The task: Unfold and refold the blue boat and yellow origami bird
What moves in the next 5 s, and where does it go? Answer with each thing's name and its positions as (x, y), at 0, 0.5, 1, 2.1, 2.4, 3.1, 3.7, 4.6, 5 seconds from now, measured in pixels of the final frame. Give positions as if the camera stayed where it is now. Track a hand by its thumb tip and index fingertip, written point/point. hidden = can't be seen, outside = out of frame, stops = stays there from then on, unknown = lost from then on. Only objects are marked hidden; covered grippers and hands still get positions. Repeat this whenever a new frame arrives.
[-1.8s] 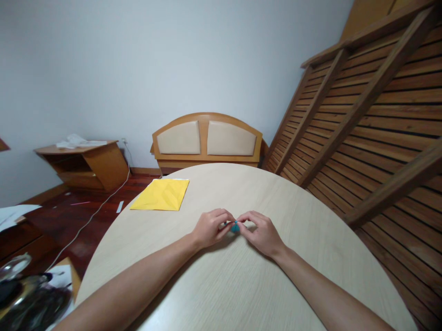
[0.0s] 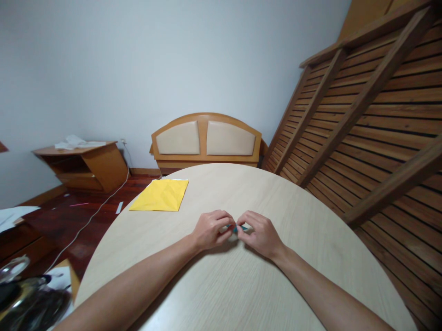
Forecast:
left hand: (231, 228)/(235, 229) (231, 227)/(235, 227) (230, 227)/(234, 227) (229, 221)/(234, 218) (226, 216)/(227, 217) (233, 229)/(236, 226) (232, 229)/(229, 225) (225, 224)/(226, 227) (224, 225)/(226, 227)
right hand: (240, 227)/(239, 230) (240, 227)/(239, 230) (240, 227)/(239, 230) (241, 225)/(239, 226) (242, 223)/(239, 223) (240, 225)/(237, 225) (242, 223)/(240, 224) (243, 223)/(239, 224) (239, 227)/(238, 217)

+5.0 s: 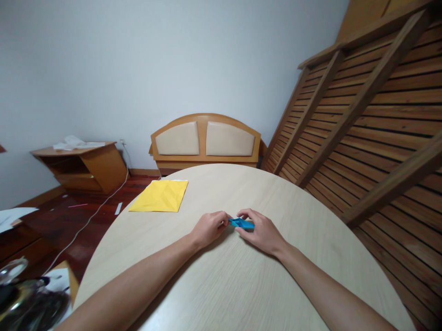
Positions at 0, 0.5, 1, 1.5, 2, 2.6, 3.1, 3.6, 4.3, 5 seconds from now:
left hand: (224, 225)/(226, 228) (226, 226)/(228, 226) (230, 228)/(232, 224) (228, 228)/(232, 225) (227, 229)/(232, 226) (229, 230)/(231, 229) (233, 230)/(232, 228) (227, 225)/(228, 222) (225, 223)/(231, 217) (229, 225)/(233, 219)
right hand: (239, 228)/(238, 218) (238, 227)/(237, 223) (237, 228)/(236, 224) (237, 228)/(236, 227) (237, 228)/(235, 228) (239, 230)/(239, 229) (238, 230)/(238, 228) (241, 225)/(241, 224) (244, 225)/(239, 219) (243, 227)/(241, 227)

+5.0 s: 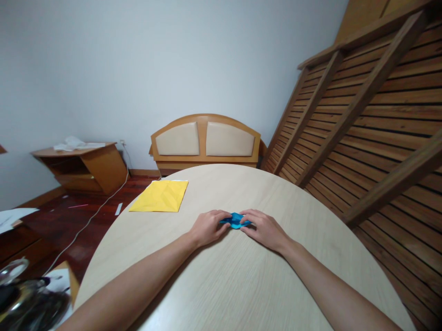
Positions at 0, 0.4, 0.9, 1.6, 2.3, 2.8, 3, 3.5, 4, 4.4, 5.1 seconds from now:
blue origami boat: (236, 221) (236, 219) (254, 199) (285, 190) (278, 189) (281, 192) stops
yellow origami paper: (160, 197) (160, 197) (160, 197) (160, 197) (160, 197) (160, 197) (160, 197) (158, 195) (158, 195) (162, 193) (225, 212)
left hand: (229, 225)/(233, 219) (228, 223)/(233, 216) (224, 222)/(225, 215) (224, 222)/(226, 216) (224, 222)/(226, 216) (224, 219)/(226, 215) (214, 209)/(215, 205) (182, 197)/(177, 192) (180, 196)/(175, 196) (185, 194)/(183, 196) (232, 243)/(234, 241)
right hand: (243, 227)/(241, 226) (249, 223)/(244, 223) (267, 204)/(263, 204) (290, 204)/(290, 194) (273, 206)/(272, 194) (242, 229)/(237, 214) (242, 230)/(238, 214) unknown

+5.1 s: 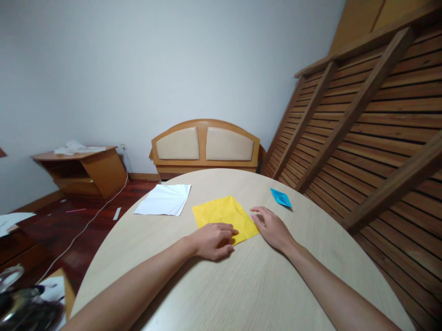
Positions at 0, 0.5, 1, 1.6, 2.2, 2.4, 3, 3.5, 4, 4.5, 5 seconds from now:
yellow origami paper: (225, 218) (241, 242) (241, 246) (241, 245) (242, 243) (239, 238) (235, 224) (235, 222) (236, 222) stops
left hand: (232, 250)/(234, 247) (237, 243)/(238, 244) (234, 241)/(233, 221) (230, 235)/(229, 217) (235, 243)/(237, 223) (230, 234)/(229, 217) (227, 232)/(231, 218) (232, 252)/(234, 224) (231, 249)/(234, 223) (228, 247)/(233, 227) (218, 237)/(229, 233)
right hand: (253, 215)/(249, 213) (235, 239)/(230, 226) (236, 238)/(236, 219) (235, 235)/(234, 219) (240, 233)/(238, 218) (248, 227)/(245, 215) unknown

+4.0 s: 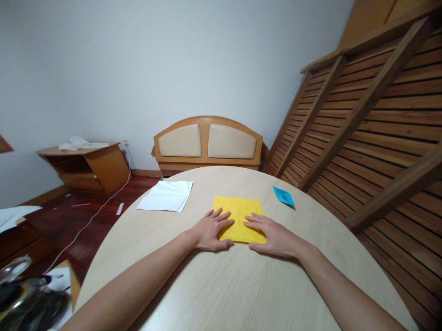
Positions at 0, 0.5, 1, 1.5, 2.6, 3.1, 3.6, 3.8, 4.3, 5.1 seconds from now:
yellow origami paper: (238, 219) (239, 218) (241, 217) (241, 211) (238, 218) (239, 219) (245, 224) (248, 223) (241, 221) (240, 219)
left hand: (232, 246)/(235, 221) (229, 243)/(235, 225) (219, 234)/(230, 230) (217, 214)/(220, 216) (232, 236)/(239, 221) (233, 238)/(239, 228) (234, 245)/(239, 241) (234, 242)/(243, 232) (234, 242)/(239, 231) (230, 238)/(234, 233)
right hand: (250, 248)/(243, 224) (260, 236)/(252, 224) (262, 237)/(255, 225) (261, 220)/(257, 222) (244, 221)/(243, 201) (244, 227)/(243, 213) (239, 234)/(232, 221) (240, 234)/(235, 217) (249, 220)/(246, 211) (241, 236)/(236, 224)

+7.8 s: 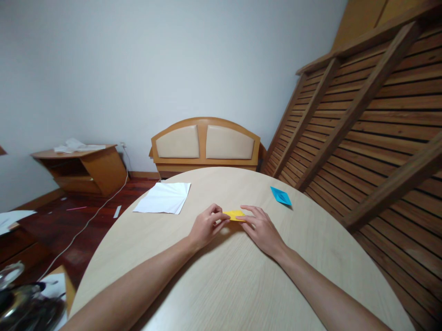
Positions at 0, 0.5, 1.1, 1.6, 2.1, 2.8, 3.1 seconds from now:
yellow origami paper: (234, 215) (233, 219) (240, 218) (241, 225) (241, 232) (231, 244) (230, 236)
right hand: (242, 222)/(235, 218) (235, 228)/(232, 228) (249, 213)/(242, 213) (248, 211)/(244, 212) (244, 219)/(239, 218) (239, 224)/(237, 230) (241, 221)/(239, 223)

